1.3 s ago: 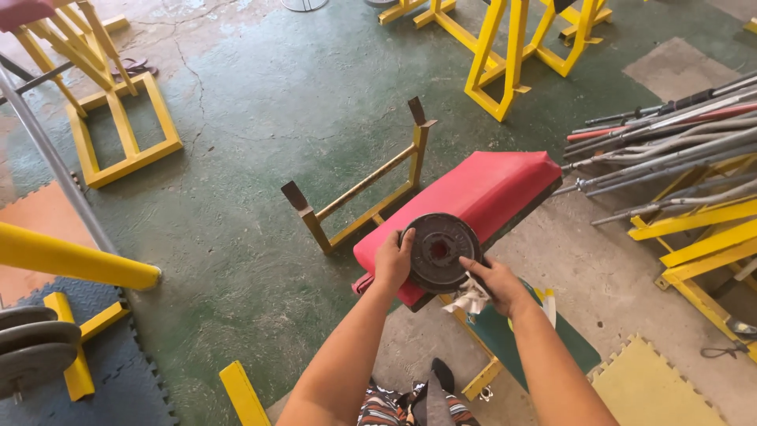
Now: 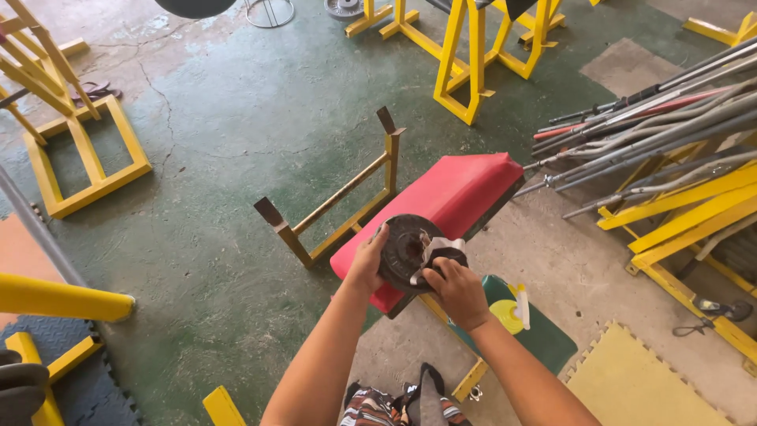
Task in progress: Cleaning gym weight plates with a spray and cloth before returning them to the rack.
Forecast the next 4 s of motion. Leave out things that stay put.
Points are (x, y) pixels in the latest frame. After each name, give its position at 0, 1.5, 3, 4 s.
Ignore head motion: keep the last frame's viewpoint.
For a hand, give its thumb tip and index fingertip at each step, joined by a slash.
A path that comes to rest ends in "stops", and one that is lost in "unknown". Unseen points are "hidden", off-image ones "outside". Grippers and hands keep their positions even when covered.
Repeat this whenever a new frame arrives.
black and white cloth: (441, 257) (409, 241) (412, 237) (427, 227)
left hand: (382, 228)/(398, 234) (367, 233)/(384, 245) (363, 232)/(384, 232) (366, 235)/(375, 241)
right hand: (429, 287)/(428, 275) (410, 287)/(393, 258) (397, 277)/(387, 246) (415, 255)/(409, 226)

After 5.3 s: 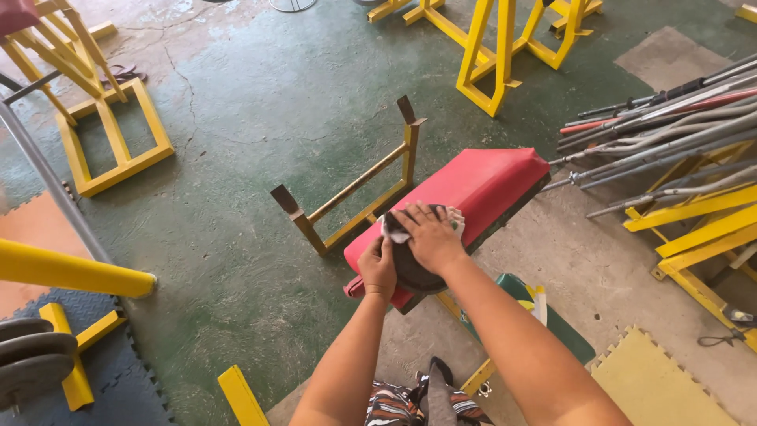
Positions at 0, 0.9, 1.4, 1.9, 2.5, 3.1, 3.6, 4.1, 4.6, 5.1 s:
black weight plate: (419, 256) (428, 249) (426, 247) (427, 257) (433, 250) (436, 246) (440, 250) (442, 245) (435, 240) (436, 240)
black and white cloth: (423, 222) (459, 273) (427, 272) (447, 240) (430, 252) (431, 237) (460, 218) (455, 241) (459, 248) (442, 233)
left hand: (387, 238)/(390, 240) (392, 236)/(396, 233) (380, 233)/(392, 233) (380, 242)/(393, 238) (376, 237)/(386, 256) (376, 237)/(385, 224) (399, 234)/(380, 226) (397, 236)/(399, 227) (388, 234)/(394, 227) (387, 234)/(397, 234)
right hand: (409, 234)/(396, 208) (436, 313)/(436, 277) (425, 319)/(412, 287) (462, 269)/(447, 243) (442, 292)/(414, 278) (430, 274)/(405, 247) (464, 244)/(444, 218) (464, 275)/(434, 252) (481, 283)/(450, 264) (441, 254)/(416, 245)

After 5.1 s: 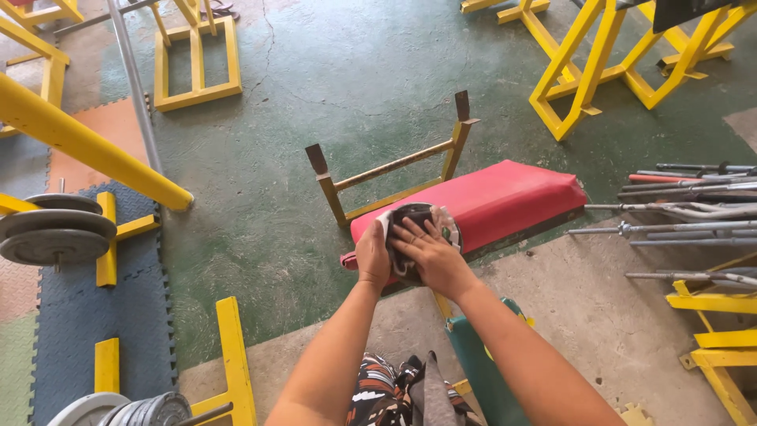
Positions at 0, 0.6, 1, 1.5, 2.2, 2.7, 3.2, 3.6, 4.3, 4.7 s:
black weight plate: (421, 240) (421, 244) (424, 245) (425, 252) (376, 303) (227, 411) outside outside outside outside
black and white cloth: (419, 234) (509, 182) (504, 222) (504, 222) (504, 222) hidden hidden hidden hidden hidden
left hand: (373, 221)/(387, 224) (392, 229)/(386, 214) (391, 227)/(389, 213) (394, 230)/(389, 227) (335, 303)/(330, 294) outside outside outside outside outside
right hand: (416, 255)/(392, 239) (505, 215)/(501, 181) (477, 251)/(484, 233) (453, 263)/(461, 249) (409, 298)/(411, 274) (266, 372)/(260, 354) outside outside outside outside

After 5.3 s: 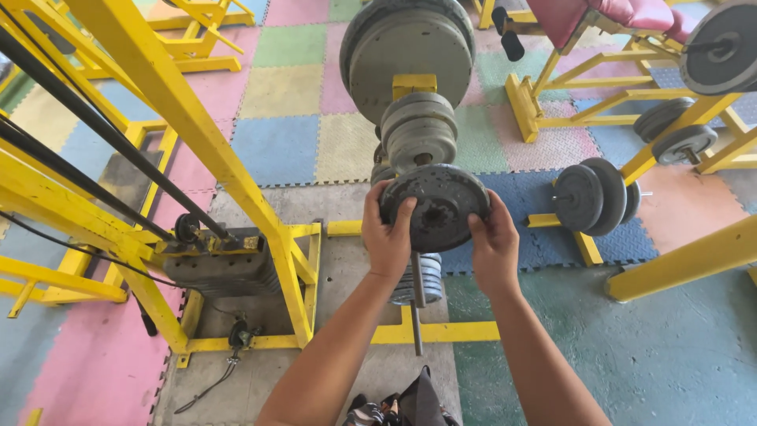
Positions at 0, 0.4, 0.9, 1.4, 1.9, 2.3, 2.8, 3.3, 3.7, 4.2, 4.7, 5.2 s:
black weight plate: (434, 209) (434, 206) (435, 182) (431, 181) (430, 177) (429, 166) (428, 157) (428, 150) stops
left hand: (412, 201)/(391, 185) (412, 198)/(390, 182) (424, 190)/(408, 141) (413, 188)/(416, 142) (412, 184)/(416, 137) (410, 177)/(413, 131) (411, 170)/(414, 122) (412, 162)/(413, 117) (412, 163)/(412, 119) (405, 194)/(356, 157) (405, 267)/(363, 236) (401, 258)/(367, 257)
right hand: (470, 216)/(478, 191) (468, 210)/(477, 186) (465, 188)/(472, 143) (456, 191)/(458, 143) (453, 184)/(460, 139) (451, 178)/(456, 133) (450, 169)/(455, 123) (448, 162)/(453, 116) (446, 163)/(452, 116) (452, 197)/(486, 156) (444, 276)/(473, 252) (438, 266)/(459, 260)

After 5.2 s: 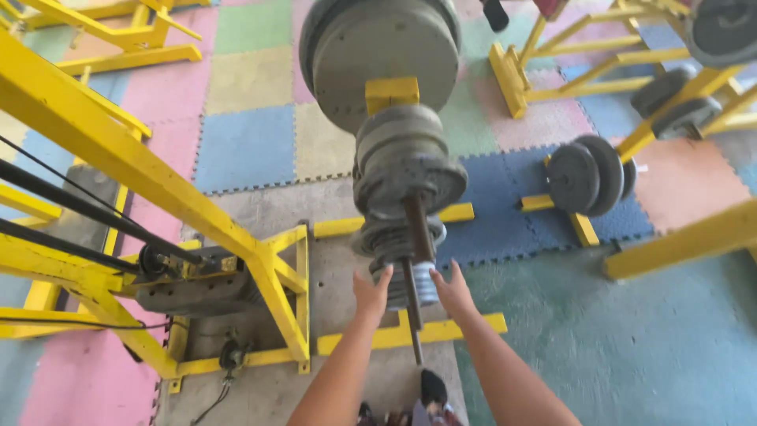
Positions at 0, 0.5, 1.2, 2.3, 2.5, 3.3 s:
small gray weight plate: (405, 252) (405, 252) (404, 256) (412, 285) (416, 288) (426, 316)
left hand: (391, 266)/(355, 264) (396, 240)/(370, 249) (398, 258)/(374, 260) (408, 288)/(381, 271) (398, 298)/(397, 279) (400, 325)/(402, 309)
right hand: (432, 272)/(453, 261) (422, 237)/(431, 241) (422, 251)/(419, 260) (430, 279)/(438, 272) (435, 295)/(433, 275) (447, 319)/(443, 306)

